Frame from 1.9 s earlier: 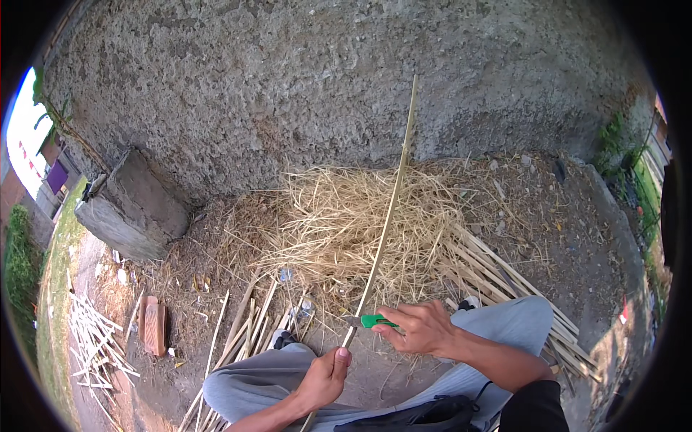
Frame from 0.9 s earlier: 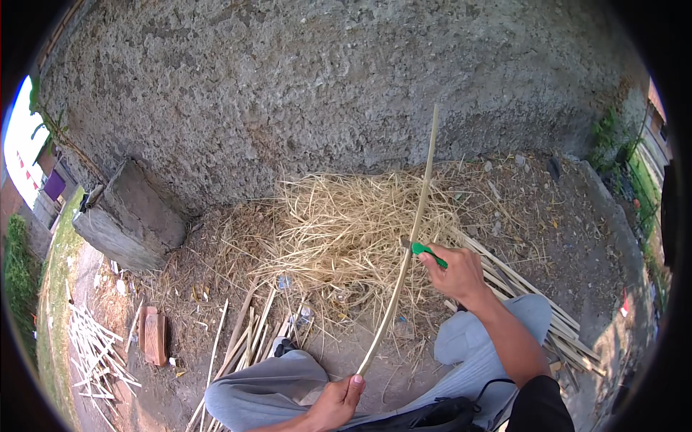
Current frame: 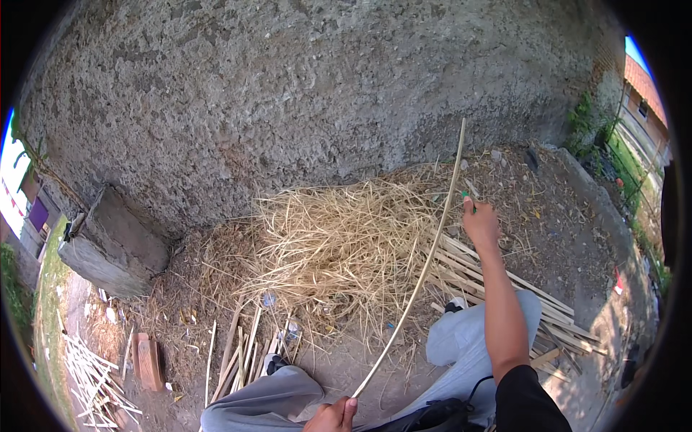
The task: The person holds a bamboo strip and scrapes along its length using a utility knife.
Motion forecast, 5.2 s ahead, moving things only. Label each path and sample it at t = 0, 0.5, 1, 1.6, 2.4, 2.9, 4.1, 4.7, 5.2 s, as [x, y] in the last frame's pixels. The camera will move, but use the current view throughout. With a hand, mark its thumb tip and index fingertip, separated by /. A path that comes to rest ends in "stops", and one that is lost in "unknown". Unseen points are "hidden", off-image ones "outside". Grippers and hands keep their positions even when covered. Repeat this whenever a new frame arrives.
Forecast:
long bamboo strip: [423, 278] [378, 268] [344, 271] [335, 261] [340, 257] [376, 271] [373, 282] [372, 316] [359, 321]
green utility knife: [468, 200] [377, 297] [350, 352] [347, 346] [353, 321] [402, 233] [418, 226] [441, 204] [439, 229]
left hand: [352, 399]/[347, 411] [334, 376]/[348, 390] [324, 367]/[338, 379] [322, 367]/[332, 380] [325, 367]/[334, 382] [345, 385]/[346, 401] outside outside outside
right hand: [466, 200]/[470, 208] [378, 303]/[379, 299] [352, 361]/[358, 348] [349, 355]/[355, 338] [352, 330]/[358, 314] [406, 235]/[412, 238] [418, 228]/[416, 225] [439, 208]/[437, 213] [418, 229]/[421, 236]

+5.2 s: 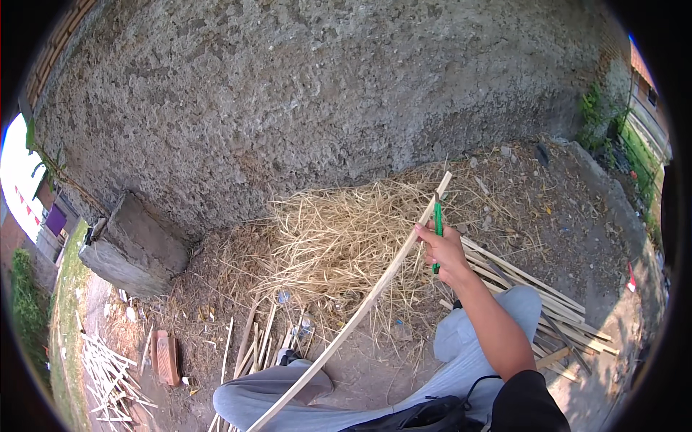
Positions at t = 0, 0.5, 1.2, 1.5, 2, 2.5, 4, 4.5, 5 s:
long bamboo strip: [361, 313] [348, 267] [350, 240] [344, 241] [351, 256] [367, 282] [366, 301] [363, 284] [352, 295]
green utility knife: [438, 227] [496, 209] [490, 221] [487, 228] [485, 229] [470, 223] [439, 243] [430, 227] [375, 290]
left hand: outside [241, 316]/[229, 323] [243, 291]/[239, 306] [238, 288]/[236, 302] [241, 293]/[229, 287] [334, 315]/[327, 299] [336, 357]/[320, 324] [353, 308]/[350, 301] [342, 311]/[355, 327]
right hand: [418, 227]/[421, 234] [487, 188]/[483, 192] [483, 203]/[475, 207] [482, 207]/[473, 213] [485, 210]/[479, 210] [473, 205]/[463, 194] [433, 226]/[424, 222] [431, 223]/[418, 222] [373, 300]/[379, 288]

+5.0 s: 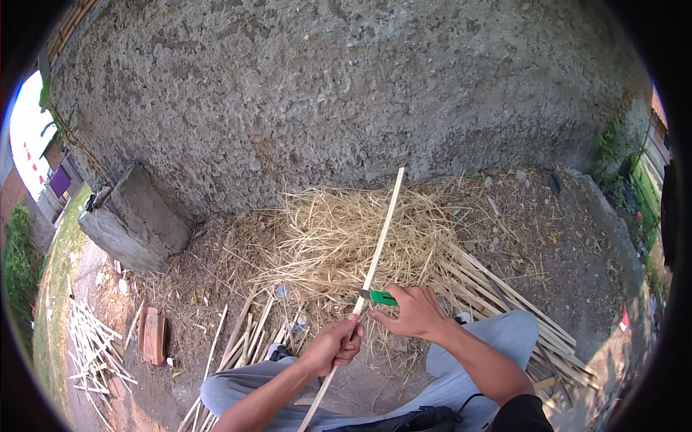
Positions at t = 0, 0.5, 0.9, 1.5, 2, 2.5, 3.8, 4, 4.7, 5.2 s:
long bamboo strip: [361, 300] [362, 318] [357, 328] [363, 329] [363, 333] [363, 321] [352, 323] stops
green utility knife: [384, 298] [379, 313] [380, 313] [385, 309] [389, 307] [388, 312] [380, 307] [372, 314] [366, 321] [369, 312]
left hand: [349, 315]/[360, 333] [358, 325]/[363, 344] [358, 335]/[358, 352] [350, 333]/[358, 350] [354, 341]/[361, 361] [350, 332]/[358, 353] [345, 329]/[345, 347] [343, 326]/[346, 345] [340, 329]/[343, 349] [340, 331]/[344, 353]
right hand: [381, 308]/[389, 296] [390, 313]/[390, 312] [388, 313]/[389, 316] [400, 311]/[399, 310] [402, 307]/[402, 307] [399, 318]/[396, 314] [375, 319]/[385, 304] [374, 323]/[370, 307] [367, 329]/[368, 322] [372, 319]/[372, 314]

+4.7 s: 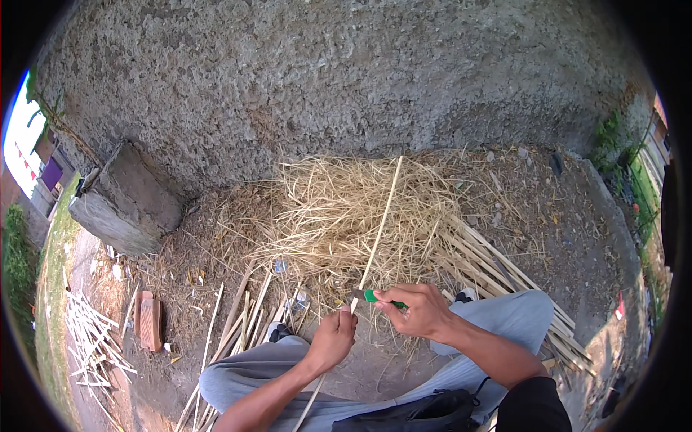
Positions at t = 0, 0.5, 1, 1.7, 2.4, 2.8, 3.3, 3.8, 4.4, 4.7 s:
long bamboo strip: [357, 297] [359, 295] [372, 304] [360, 287] [364, 292] [359, 292] [357, 294] [369, 295] [368, 291] [364, 292]
green utility knife: [378, 297] [381, 288] [409, 251] [382, 296] [394, 286] [385, 284] [383, 278] [409, 262] [391, 276] [393, 273]
left hand: [349, 307]/[353, 328] [349, 309]/[354, 332] [356, 325]/[357, 349] [347, 311]/[350, 334] [349, 315]/[351, 337] [348, 316]/[349, 331] [348, 320]/[348, 337] stops
right hand: [379, 306]/[380, 299] [384, 295]/[384, 290] [408, 262]/[409, 257] [385, 300]/[385, 293] [395, 289]/[398, 285] [388, 293]/[389, 287] [392, 277]/[392, 270] [411, 266]/[411, 260] [397, 286]/[399, 279] [395, 281]/[393, 272]

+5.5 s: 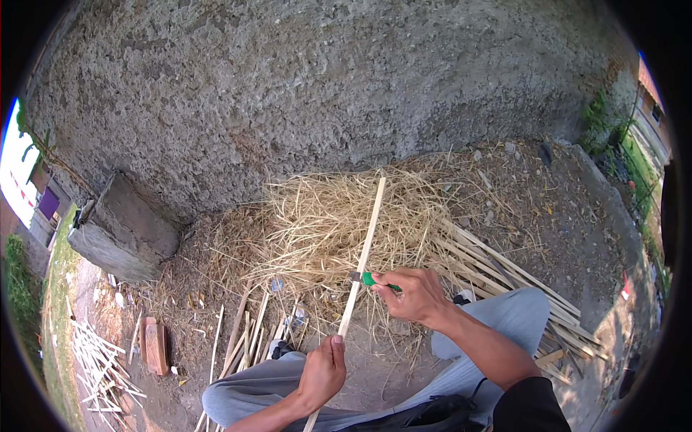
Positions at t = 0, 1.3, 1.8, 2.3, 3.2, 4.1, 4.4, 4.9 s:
long bamboo strip: [349, 307] [358, 306] [376, 322] [355, 307] [347, 307] [341, 313] [358, 322] [359, 334]
green utility knife: [374, 281] [405, 257] [440, 217] [423, 218] [365, 320] [362, 301] [397, 257] [411, 235]
left hand: [340, 339]/[339, 350] [330, 349]/[330, 364] [341, 371]/[341, 374] [328, 353]/[330, 371] [333, 332]/[333, 351] [330, 339]/[332, 360] [341, 350]/[343, 371] [344, 360]/[345, 382]
right hand: [380, 284]/[378, 278] [402, 264]/[403, 259] [435, 223]/[438, 221] [423, 224]/[422, 223] [365, 329]/[367, 321] [365, 307]/[366, 300] [394, 267]/[395, 264] [419, 238]/[421, 237]

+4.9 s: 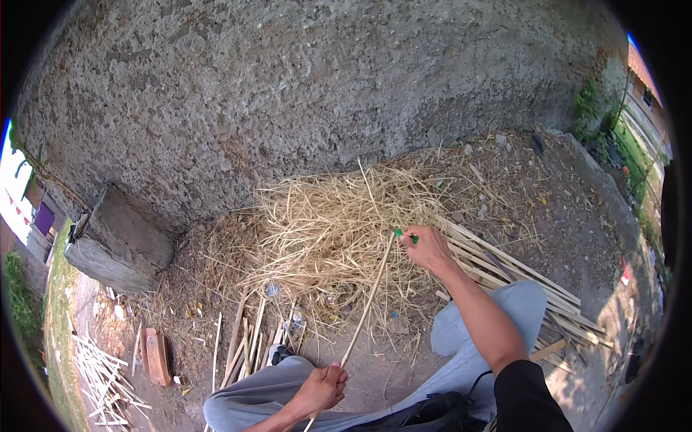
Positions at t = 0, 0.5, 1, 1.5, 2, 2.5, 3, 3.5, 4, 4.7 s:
long bamboo strip: [356, 336] [343, 315] [350, 316] [345, 318] [351, 320] [347, 317] [349, 317] stops
green utility knife: [403, 234] [411, 219] [420, 231] [411, 237] [385, 261] [368, 309] [374, 296] [374, 291] [380, 279] [389, 262]
left hand: [342, 362]/[344, 384] [330, 335]/[341, 351] [331, 335]/[351, 348] [332, 342]/[351, 348] [340, 347]/[355, 340] [342, 346]/[351, 334] [339, 344]/[353, 336] stops
right hand: [411, 237]/[414, 235] [410, 223]/[410, 224] [419, 230]/[416, 228] [409, 237]/[408, 234] [389, 268]/[386, 267] [366, 314]/[369, 311] [373, 300]/[375, 299] [376, 294]/[377, 292] [382, 283]/[381, 285] [392, 267]/[388, 265]

